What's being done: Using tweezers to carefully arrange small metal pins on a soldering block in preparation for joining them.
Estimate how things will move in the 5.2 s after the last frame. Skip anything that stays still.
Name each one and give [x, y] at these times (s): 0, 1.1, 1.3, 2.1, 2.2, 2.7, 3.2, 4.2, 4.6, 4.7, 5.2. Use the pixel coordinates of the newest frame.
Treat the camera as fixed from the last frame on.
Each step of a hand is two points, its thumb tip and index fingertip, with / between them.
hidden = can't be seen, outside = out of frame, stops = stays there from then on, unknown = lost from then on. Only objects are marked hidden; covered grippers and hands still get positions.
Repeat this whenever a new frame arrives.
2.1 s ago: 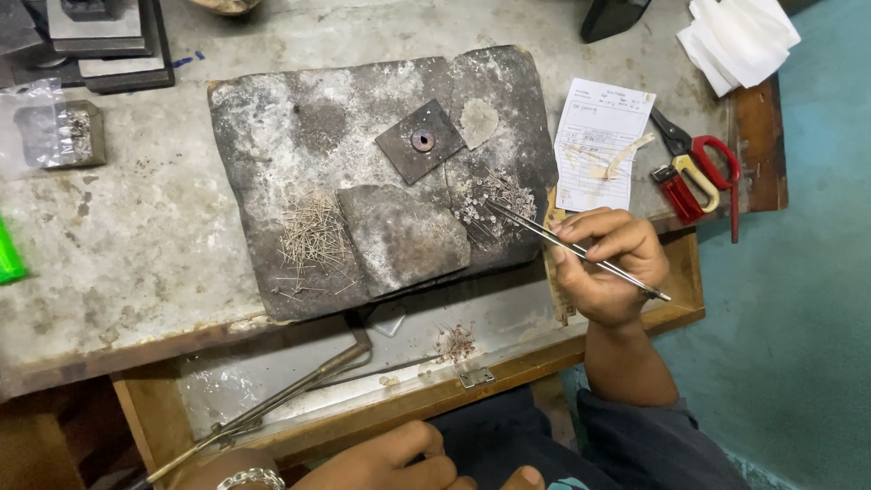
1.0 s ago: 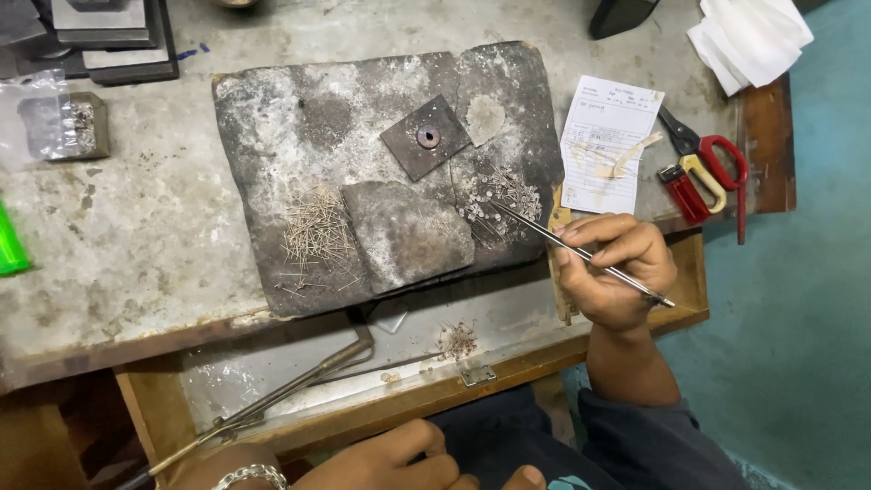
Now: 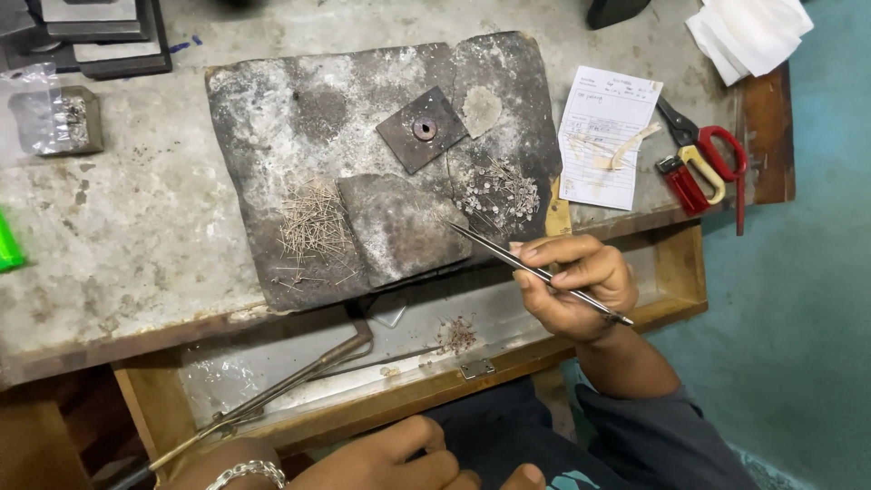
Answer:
long metal tweezers: [540, 274] [593, 243] [590, 243] [592, 241] [588, 239] [585, 247] [586, 252] [591, 252] [538, 276] [535, 276] [580, 261]
right hand: [522, 279]/[559, 281] [568, 237]/[610, 237] [563, 234]/[604, 239] [567, 235]/[610, 237] [564, 235]/[604, 238] [559, 239]/[601, 249] [560, 240]/[601, 255] [567, 241]/[608, 257] [519, 285]/[555, 287] [517, 285]/[553, 285] [554, 253]/[600, 260]

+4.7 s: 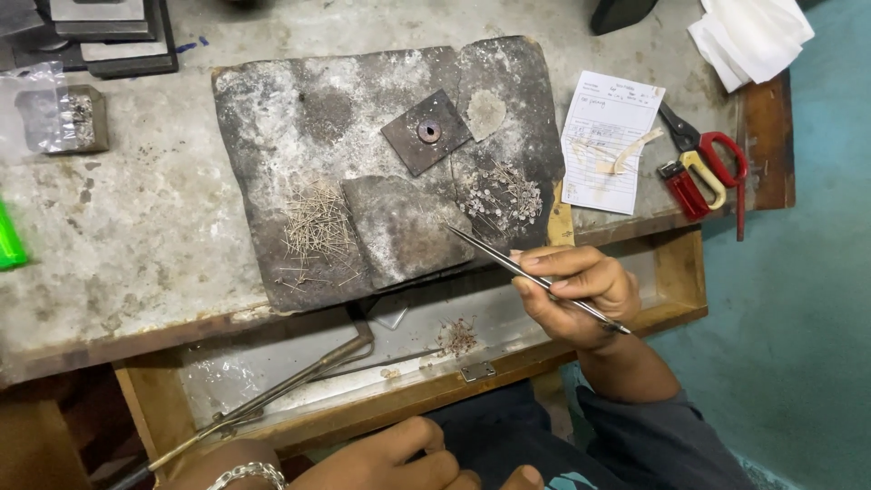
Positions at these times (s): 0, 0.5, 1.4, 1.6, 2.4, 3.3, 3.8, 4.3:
long metal tweezers: [538, 279] [582, 265] [555, 281] [544, 284] [580, 245] [577, 240] [554, 270] [533, 281]
left hand: outside/[527, 460] outside/[522, 462] outside/[531, 456] outside/[526, 454] outside/[535, 447] outside/[529, 442] outside/[527, 449] outside/[532, 455]
right hand: [519, 288]/[555, 288] [557, 257]/[602, 264] [534, 288]/[577, 288] [524, 293]/[564, 293] [554, 240]/[597, 250] [554, 236]/[592, 246] [532, 274]/[570, 285] [515, 290]/[551, 293]

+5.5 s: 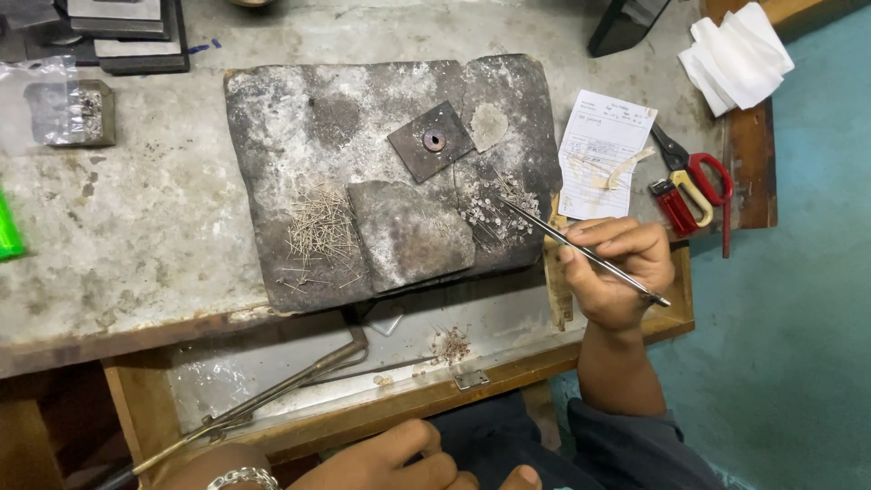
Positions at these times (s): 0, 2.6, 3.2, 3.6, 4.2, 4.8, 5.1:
long metal tweezers: [585, 253] [527, 292] [580, 257] [582, 247] [572, 246] [585, 252] [586, 248]
right hand: [562, 247]/[602, 249] [512, 298]/[546, 302] [561, 249]/[598, 256] [567, 239]/[599, 247] [556, 241]/[590, 255] [567, 243]/[602, 251] [572, 234]/[602, 247]

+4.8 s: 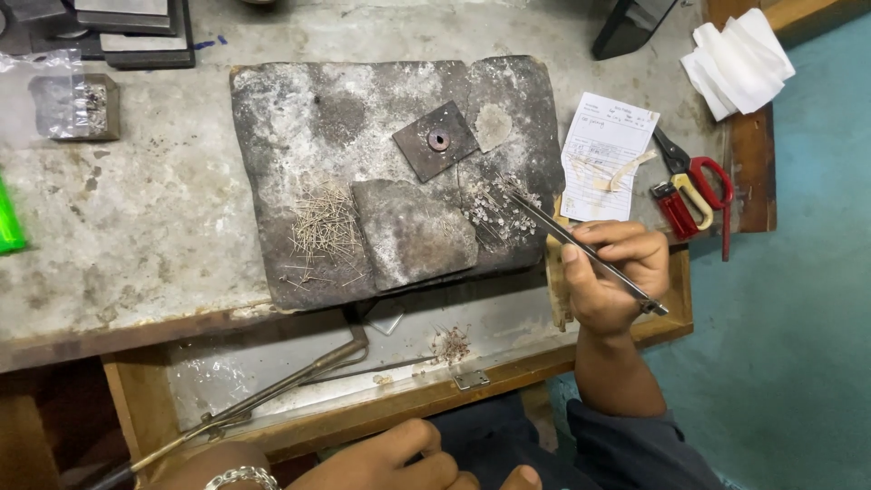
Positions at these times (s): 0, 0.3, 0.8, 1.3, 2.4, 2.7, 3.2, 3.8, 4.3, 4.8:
long metal tweezers: [588, 253] [589, 250] [578, 246] [586, 257] [588, 238] [585, 239] [584, 244] [572, 254] [572, 248] [569, 268]
right hand: [570, 244]/[604, 253] [575, 236]/[604, 249] [567, 240]/[599, 247] [570, 250]/[607, 255] [581, 230]/[606, 237] [581, 229]/[600, 242] [570, 233]/[602, 245] [550, 247]/[583, 262] [554, 242]/[588, 259] [555, 267]/[590, 281]

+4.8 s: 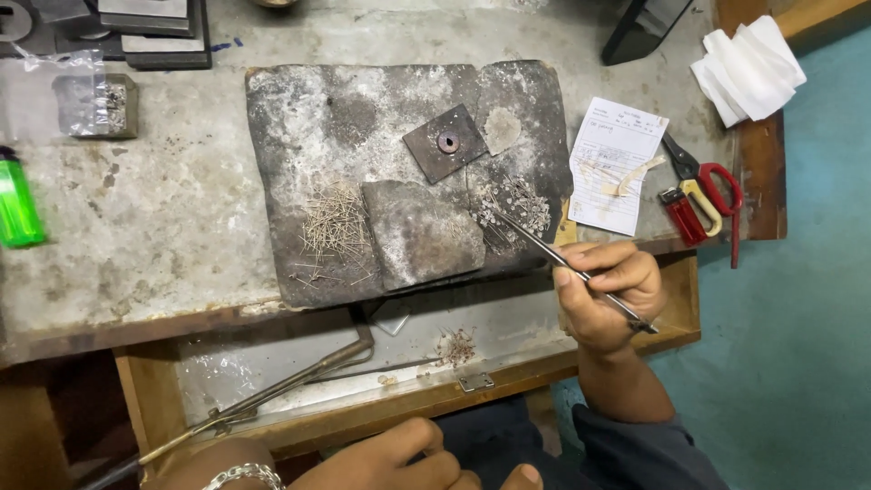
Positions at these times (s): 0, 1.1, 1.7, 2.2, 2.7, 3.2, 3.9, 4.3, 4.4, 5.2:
long metal tweezers: [576, 272] [592, 262] [590, 258] [552, 291] [579, 278] [584, 266] [571, 287] [543, 299] [546, 299] [593, 256]
left hand: outside/[536, 456] outside/[535, 450] outside/[537, 449] outside/[534, 451] [483, 487]/[533, 451] [482, 479]/[533, 447] [482, 489]/[533, 453] [482, 487]/[533, 453] [486, 488]/[534, 453] outside/[532, 453]
right hand: [562, 271]/[596, 285] [571, 253]/[605, 264] [566, 250]/[609, 259] [533, 293]/[571, 302] [559, 273]/[602, 280] [562, 256]/[601, 266] [550, 280]/[593, 293] [525, 308]/[568, 308] [528, 305]/[573, 307] [572, 250]/[618, 254]

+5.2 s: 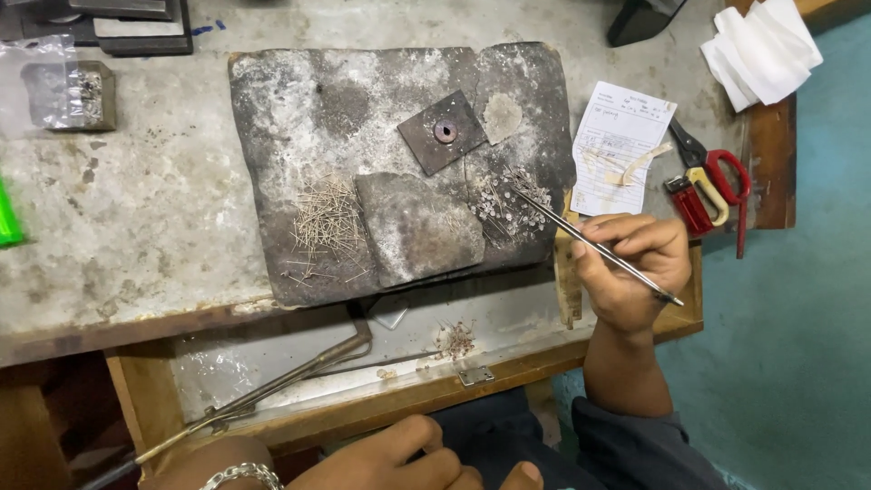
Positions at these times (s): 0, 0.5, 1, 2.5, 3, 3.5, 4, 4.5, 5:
long metal tweezers: [597, 248] [560, 283] [573, 278] [602, 259] [595, 252] [604, 240] [597, 233] [592, 254] [593, 257]
left hand: outside/[534, 455] outside/[532, 457] [480, 489]/[534, 454] outside/[534, 455] outside/[535, 460] outside/[531, 455] outside/[535, 463] outside/[536, 452] outside/[541, 448]
right hand: [575, 241]/[624, 246] [543, 288]/[587, 289] [554, 280]/[599, 283] [576, 248]/[612, 267] [572, 247]/[613, 257] [590, 231]/[626, 240] [582, 227]/[623, 234] [568, 244]/[605, 261] [566, 247]/[605, 265]

